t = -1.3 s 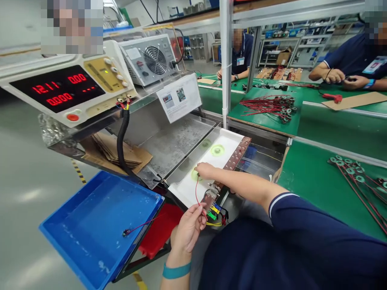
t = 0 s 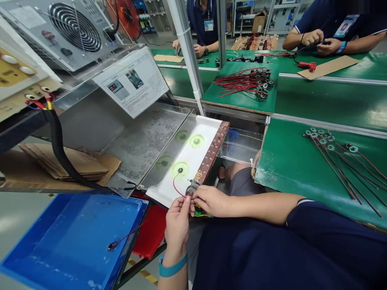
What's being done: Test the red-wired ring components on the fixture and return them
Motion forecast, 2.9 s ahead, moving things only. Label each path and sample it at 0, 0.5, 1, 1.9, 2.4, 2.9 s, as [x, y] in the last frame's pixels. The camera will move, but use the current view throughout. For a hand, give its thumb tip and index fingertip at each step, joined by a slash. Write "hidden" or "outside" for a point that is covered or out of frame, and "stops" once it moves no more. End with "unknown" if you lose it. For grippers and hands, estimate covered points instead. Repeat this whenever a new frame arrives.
ring component with red wire: [174, 182] [175, 183] [179, 183] [181, 179] stops
right hand: [195, 201]/[195, 203] [196, 201]/[195, 205] [202, 184]/[201, 184] [223, 150]/[220, 146] stops

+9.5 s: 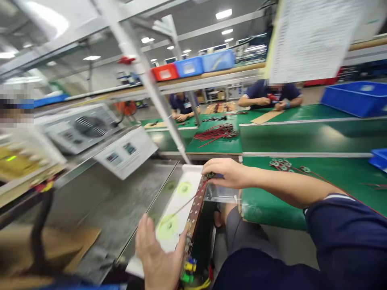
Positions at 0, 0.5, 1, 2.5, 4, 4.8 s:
ring component with red wire: [189, 201] [166, 251] [160, 254] [164, 241] [170, 239] [170, 238]
left hand: [181, 232]/[146, 221] outside [167, 279]/[174, 276] [180, 260]/[176, 265] [185, 260]/[184, 268] [185, 260]/[184, 271]
right hand: [209, 181]/[200, 179] [170, 229]/[167, 228] [170, 232]/[166, 235] [197, 197]/[195, 199] stops

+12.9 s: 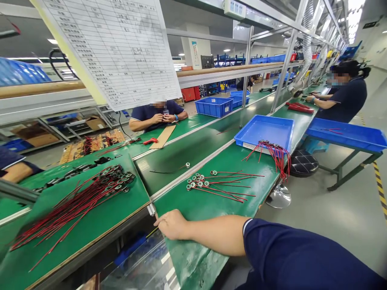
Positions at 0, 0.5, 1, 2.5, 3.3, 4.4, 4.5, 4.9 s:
ring component with red wire: [172, 172] [164, 178] [129, 210] hidden hidden hidden hidden hidden
right hand: [160, 222]/[153, 227] [179, 173]/[179, 173] [137, 202]/[131, 201] outside outside outside stops

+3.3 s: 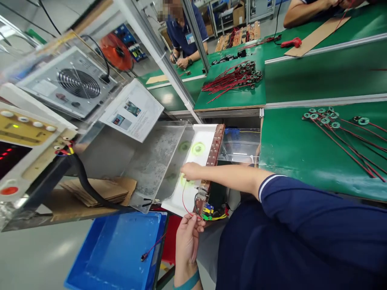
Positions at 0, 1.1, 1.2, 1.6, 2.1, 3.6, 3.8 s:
ring component with red wire: [183, 194] [188, 190] [188, 189] [190, 188] [190, 187] [190, 192] [189, 192]
left hand: [197, 215]/[194, 216] [202, 207]/[199, 208] [203, 208]/[200, 208] [204, 206]/[203, 210] [203, 207]/[203, 211] [201, 210]/[204, 215] [201, 210]/[204, 213]
right hand: [187, 176]/[186, 175] [216, 147]/[214, 149] stops

